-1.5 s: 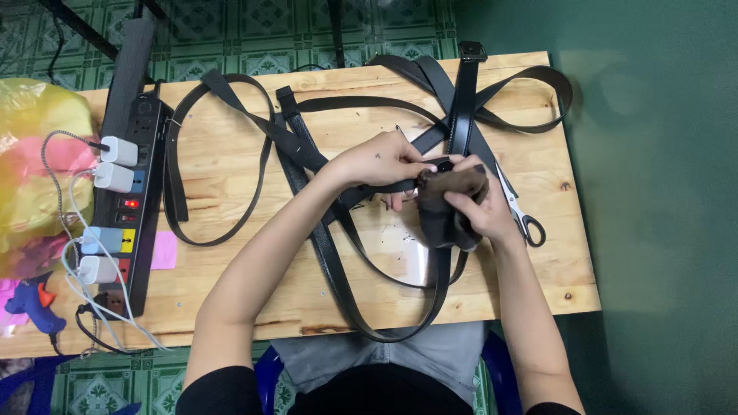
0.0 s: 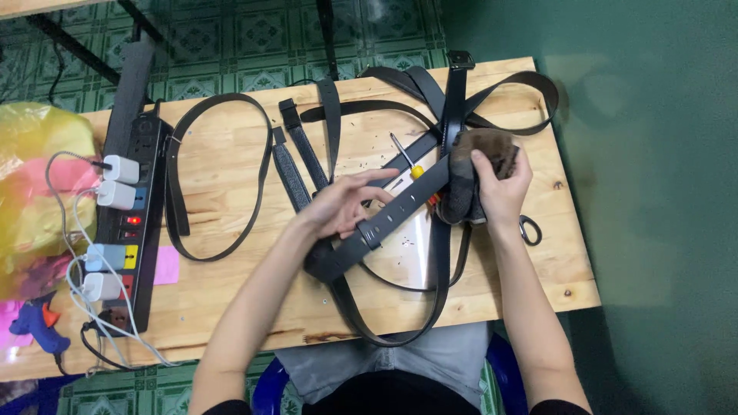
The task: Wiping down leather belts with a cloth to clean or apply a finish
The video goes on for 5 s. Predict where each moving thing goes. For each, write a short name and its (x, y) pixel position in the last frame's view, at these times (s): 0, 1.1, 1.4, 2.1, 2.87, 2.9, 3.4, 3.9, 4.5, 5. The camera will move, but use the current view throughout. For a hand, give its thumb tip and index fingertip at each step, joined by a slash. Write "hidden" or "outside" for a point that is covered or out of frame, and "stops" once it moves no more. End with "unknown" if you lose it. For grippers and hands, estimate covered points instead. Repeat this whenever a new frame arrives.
brown and dark grey cloth: (475, 167) (435, 182) (464, 165) (440, 183) (444, 189) (446, 186) (454, 167) (446, 165) (438, 190) (420, 199)
left hand: (367, 180)/(395, 171) (399, 214)/(415, 188) (398, 210)/(413, 186) (401, 212)/(416, 186) (400, 212)/(416, 187) (400, 211)/(416, 187) (400, 210)/(416, 188) (401, 212)/(415, 190) (402, 212)/(413, 191) (401, 209)/(411, 183)
right hand: (473, 150)/(491, 140) (416, 193)/(432, 174) (456, 167)/(467, 163) (424, 196)/(429, 181) (431, 201)/(431, 186) (433, 199)/(434, 183) (444, 176)/(445, 160) (443, 172)/(443, 157) (426, 198)/(423, 185) (410, 208)/(410, 192)

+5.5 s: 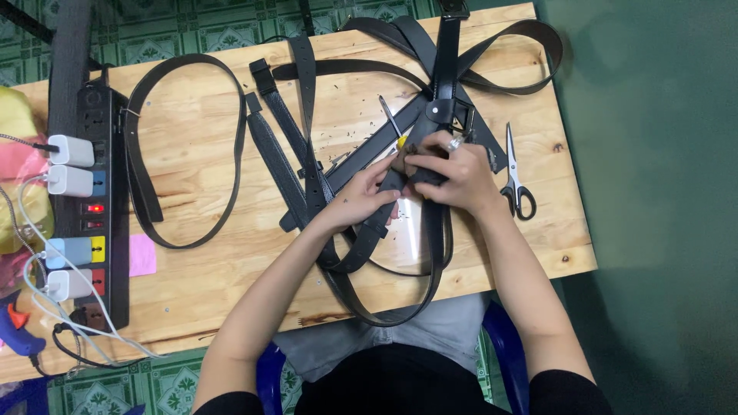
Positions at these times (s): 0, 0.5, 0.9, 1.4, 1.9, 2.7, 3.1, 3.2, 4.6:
brown and dark grey cloth: (420, 169) (419, 168) (414, 171) (418, 174) (415, 176) (420, 167) (432, 148) (411, 177) (421, 171)
black perforated belt with pin buckle: (383, 207) (383, 207) (382, 206) (382, 208) (381, 206) (386, 196) (391, 188) (383, 201) (386, 188)
left hand: (402, 194)/(406, 150) (399, 192)/(406, 142) (402, 192)/(405, 147) (405, 196)/(410, 164) (399, 201)/(409, 169) (399, 199)/(407, 173) (400, 198)/(407, 171) (402, 200)/(409, 169) (385, 191)/(401, 185)
right hand: (410, 179)/(408, 162) (411, 181)/(410, 162) (410, 181)/(405, 167) (405, 186)/(405, 170) (405, 187)/(406, 169) (407, 178)/(409, 158) (416, 163)/(421, 144) (397, 191)/(400, 167) (413, 183)/(411, 155)

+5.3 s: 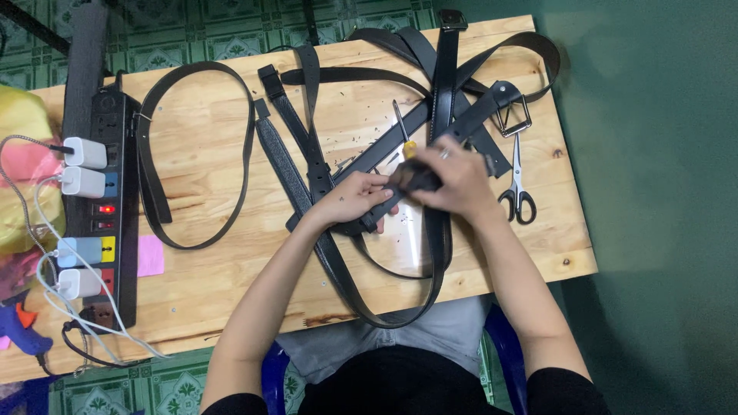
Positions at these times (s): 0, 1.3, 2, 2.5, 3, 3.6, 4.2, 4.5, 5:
brown and dark grey cloth: (415, 178) (447, 154) (441, 157) (440, 156) (442, 156) (411, 188) (403, 196) (448, 151) (441, 154)
left hand: (391, 196)/(406, 190) (350, 143)/(375, 148) (361, 187)/(363, 182) (354, 191)/(361, 186) (379, 168)/(386, 161) (380, 195)/(387, 184) (381, 210)/(387, 190) (382, 220)/(385, 188) (381, 225)/(386, 188)
right hand: (411, 191)/(412, 155) (434, 155)/(441, 132) (432, 161)/(434, 136) (432, 159)/(434, 136) (432, 160)/(436, 136) (400, 196)/(398, 171) (396, 201)/(393, 183) (439, 154)/(441, 135) (428, 157)/(435, 135)

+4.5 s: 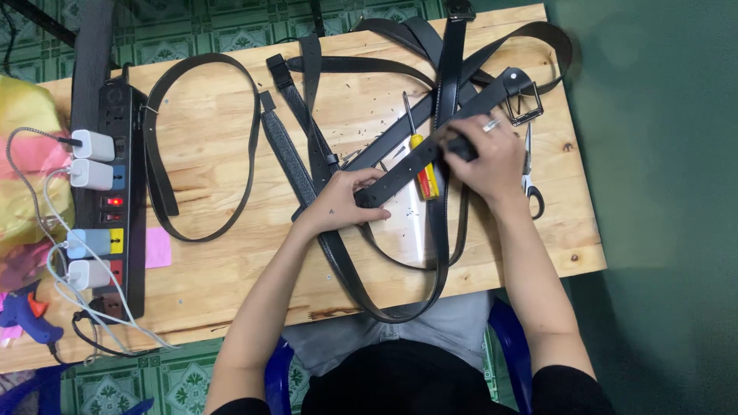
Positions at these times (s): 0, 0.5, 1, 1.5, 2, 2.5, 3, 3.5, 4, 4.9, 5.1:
brown and dark grey cloth: (455, 144) (448, 147) (436, 158) (410, 197) (449, 176) (442, 174) (434, 205) (412, 217) (421, 206) (424, 189) (434, 177)
black perforated belt with pin buckle: (390, 183) (389, 184) (388, 185) (377, 202) (393, 180) (393, 181) (392, 167) (389, 172) (380, 176) stops
left hand: (388, 214)/(391, 182) (387, 219)/(393, 181) (387, 220)/(392, 178) (388, 220)/(390, 188) (385, 192)/(383, 169) (389, 193)/(373, 176) (391, 191)/(367, 171) (385, 184)/(381, 157) (378, 183)/(371, 166) (378, 183)/(373, 178) (374, 184)/(370, 178)
right hand: (447, 146)/(449, 127) (436, 150)/(443, 128) (421, 162)/(426, 141) (404, 188)/(390, 174) (440, 157)/(435, 141) (441, 154)/(431, 143) (430, 207)/(416, 179) (408, 214)/(391, 196) (408, 201)/(406, 184) (415, 190)/(419, 175) (422, 178)/(430, 162)

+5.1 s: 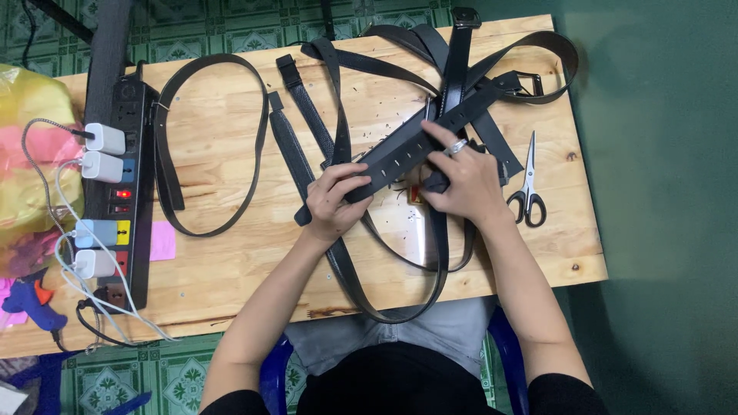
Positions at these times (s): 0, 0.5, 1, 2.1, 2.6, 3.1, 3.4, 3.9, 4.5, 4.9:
brown and dark grey cloth: (436, 181) (456, 155) (403, 203) (419, 194) (453, 177) (462, 161) (446, 164) (438, 162) (423, 178) (417, 192)
black perforated belt with pin buckle: (384, 174) (386, 181) (382, 185) (386, 191) (399, 188) (388, 184) (391, 184) (387, 185) (382, 188) (380, 185)
left hand: (376, 185)/(371, 179) (388, 189)/(369, 178) (386, 195)/(382, 178) (392, 200)/(393, 173) (389, 199)/(388, 178) (388, 204)/(371, 177) (397, 196)/(387, 172) (386, 204)/(373, 180) (392, 205)/(377, 181) (393, 201)/(378, 174)
right hand: (424, 181)/(432, 166) (450, 165)/(472, 141) (395, 202)/(387, 194) (404, 189)/(393, 171) (451, 166)/(438, 153) (462, 157)/(452, 134) (439, 161)/(435, 133) (424, 177)/(428, 137) (424, 177)/(416, 160) (418, 194)/(406, 187)

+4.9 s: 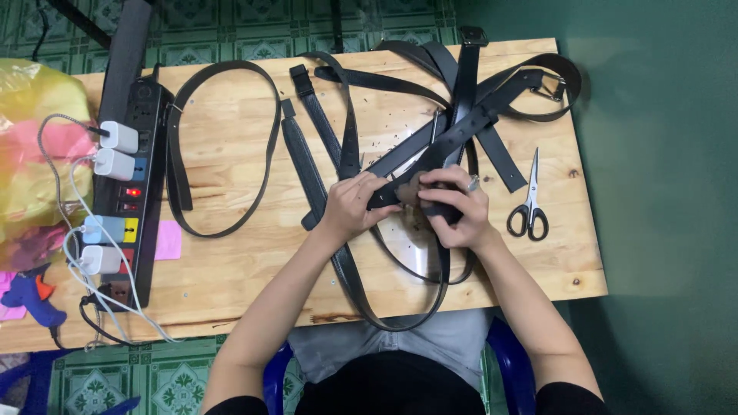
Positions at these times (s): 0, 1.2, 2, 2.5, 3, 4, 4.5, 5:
brown and dark grey cloth: (427, 201) (440, 210) (484, 161) (426, 198) (436, 186) (447, 168) (421, 192) (412, 181)
right hand: (428, 202)/(417, 195) (419, 229)/(418, 199) (478, 165)/(496, 155) (414, 206)/(418, 192) (430, 181)/(427, 168) (440, 174)/(453, 149) (406, 207)/(414, 189) (410, 201)/(403, 189)

